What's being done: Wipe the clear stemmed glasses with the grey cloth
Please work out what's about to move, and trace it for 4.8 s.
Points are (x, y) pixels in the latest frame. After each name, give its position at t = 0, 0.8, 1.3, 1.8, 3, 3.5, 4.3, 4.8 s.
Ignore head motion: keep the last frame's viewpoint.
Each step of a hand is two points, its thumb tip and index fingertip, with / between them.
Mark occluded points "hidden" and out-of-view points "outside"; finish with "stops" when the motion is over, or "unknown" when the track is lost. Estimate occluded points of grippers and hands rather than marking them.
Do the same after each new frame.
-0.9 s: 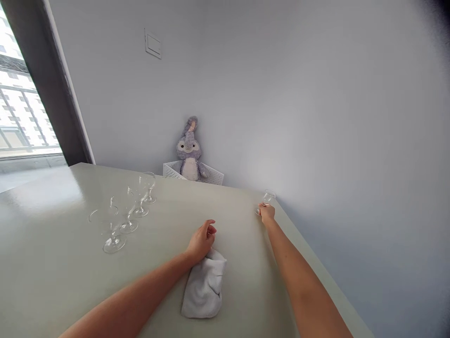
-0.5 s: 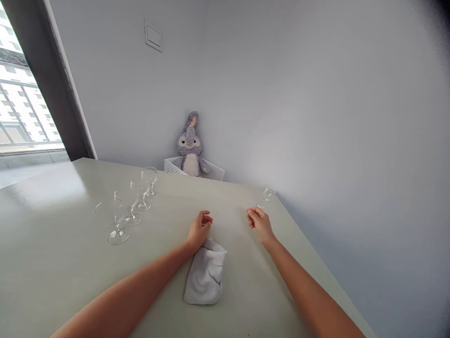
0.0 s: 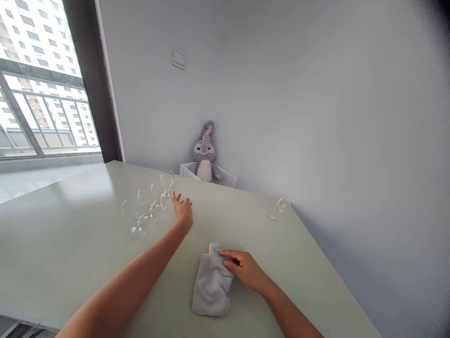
grey cloth: (212, 282) (218, 280) (228, 272) (229, 254) (237, 234) (241, 237) (235, 249) (233, 243)
clear stemmed glass: (167, 183) (175, 183) (192, 191) (193, 192) (234, 224) (239, 230) (240, 236) (238, 235)
left hand: (187, 198)/(175, 191) (181, 187)/(173, 185) (199, 197)/(190, 196) (200, 198)/(197, 198) (227, 225)/(233, 218) (231, 232)/(231, 231) (233, 239)/(224, 240) (229, 237)/(225, 236)
right hand: (226, 262)/(219, 253) (229, 256)/(225, 257) (238, 245)/(236, 250) (220, 276)/(222, 278) (235, 235)/(233, 233) (242, 246)/(237, 244) (244, 240)/(236, 245) (245, 234)/(238, 235)

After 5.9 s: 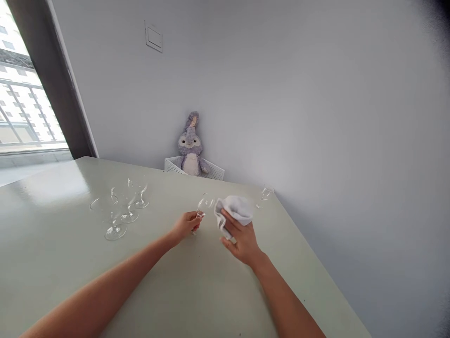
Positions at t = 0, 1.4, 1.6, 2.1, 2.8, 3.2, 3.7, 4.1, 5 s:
grey cloth: (236, 211) (209, 240) (228, 221) (214, 229) (203, 286) (203, 286) (203, 286) (203, 286) (203, 276)
clear stemmed glass: (205, 207) (199, 223) (197, 221) (191, 221) (199, 228) (207, 231) (247, 205) (251, 195) (249, 195)
left hand: (202, 218)/(201, 226) (207, 223)/(210, 213) (201, 214)/(199, 208) (208, 227)/(198, 213) (208, 232)/(199, 214) (215, 238)/(210, 215) (210, 237)/(211, 220) (209, 235)/(211, 219) (176, 207)/(168, 199)
right hand: (224, 236)/(220, 220) (213, 229)/(209, 231) (226, 222)/(225, 225) (213, 228)/(210, 226) (212, 233)/(211, 222) (216, 232)/(214, 232) (241, 211)/(239, 215) (245, 202)/(248, 200) (210, 258)/(211, 263)

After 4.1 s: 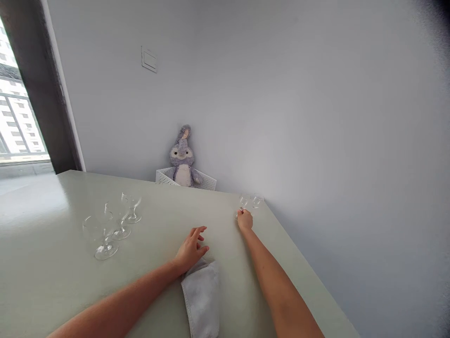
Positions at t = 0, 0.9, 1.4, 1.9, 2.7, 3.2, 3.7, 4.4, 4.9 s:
grey cloth: (202, 298) (201, 291) (221, 261) (222, 262) (227, 261) (228, 260) (209, 268) (226, 272) (228, 276)
clear stemmed glass: (131, 207) (131, 207) (131, 207) (138, 207) (159, 207) (192, 221) (203, 230) (216, 245) (217, 247)
left hand: (205, 247)/(207, 230) (172, 220)/(163, 212) (154, 212)/(130, 214) (151, 211)/(137, 207) (164, 204)/(159, 204) (189, 218)/(191, 215) (206, 233)/(201, 223) (211, 249)/(215, 235) (212, 250)/(214, 249)
right hand: (239, 211)/(240, 209) (209, 270)/(210, 275) (227, 246)/(228, 241) (226, 252)/(225, 250) (231, 245)/(233, 245) (233, 235)/(230, 236) (214, 256)/(209, 233) (224, 241)/(219, 243) (224, 248)/(222, 252)

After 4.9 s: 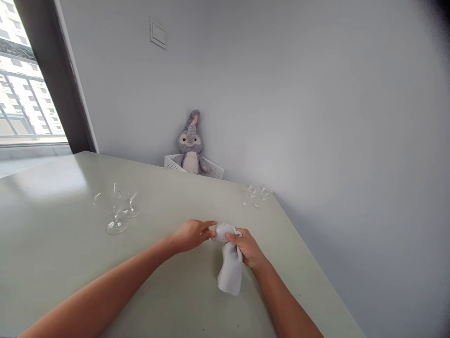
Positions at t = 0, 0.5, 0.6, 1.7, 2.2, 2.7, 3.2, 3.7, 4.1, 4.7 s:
grey cloth: (230, 261) (228, 267) (229, 260) (216, 299) (207, 296) (205, 279) (228, 227) (213, 251) (182, 258) (186, 273)
clear stemmed glass: (221, 232) (218, 240) (221, 234) (204, 271) (197, 258) (199, 245) (194, 239) (201, 246) (196, 214) (199, 209)
left hand: (216, 235)/(217, 234) (212, 237)/(209, 250) (214, 238)/(214, 242) (192, 279)/(188, 291) (184, 271)/(185, 271) (187, 259)/(187, 256) (185, 248)/(186, 264) (188, 252)/(187, 257) (188, 233)/(189, 236) (190, 224)/(192, 222)
right hand: (227, 234)/(226, 238) (227, 253)/(230, 254) (228, 244)/(229, 246) (211, 292)/(209, 290) (203, 273)/(201, 272) (205, 255)/(201, 258) (229, 238)/(217, 226) (207, 217)/(205, 230) (196, 231)/(182, 233) (194, 236)/(192, 224)

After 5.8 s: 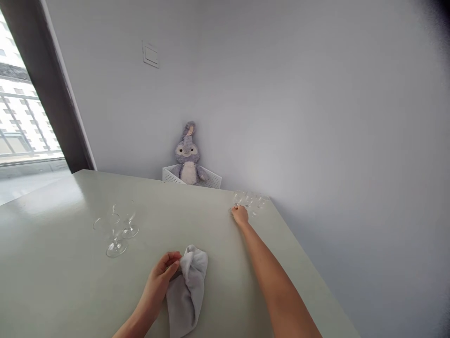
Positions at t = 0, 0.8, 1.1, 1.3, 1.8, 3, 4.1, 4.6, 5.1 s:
grey cloth: (188, 289) (188, 289) (184, 294) (183, 298) (191, 265) (203, 273) (210, 286) (206, 276) (228, 239)
clear stemmed glass: (109, 232) (109, 232) (109, 235) (112, 236) (175, 245) (202, 259) (200, 292) (197, 281) (187, 258)
left hand: (181, 259)/(182, 258) (103, 250)/(105, 250) (99, 248)/(113, 239) (105, 243)/(114, 240) (165, 243)/(165, 239) (184, 265)/(186, 250) (194, 295)/(196, 299) (186, 286)/(189, 282) (182, 269)/(182, 278)

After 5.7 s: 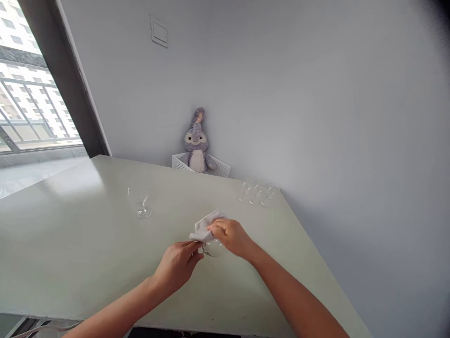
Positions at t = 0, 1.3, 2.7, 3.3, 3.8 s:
grey cloth: (206, 226) (210, 235) (211, 244) stops
clear stemmed glass: (210, 246) (196, 231) (254, 197) (251, 196) (249, 196)
left hand: (198, 253)/(201, 255) (196, 223)/(187, 215) (197, 233)/(195, 217) (197, 233)/(195, 217) (152, 215)/(144, 212)
right hand: (212, 228)/(207, 235) (210, 251)/(201, 240) (251, 207)/(250, 210) (246, 205)/(246, 210) (239, 216)/(239, 218)

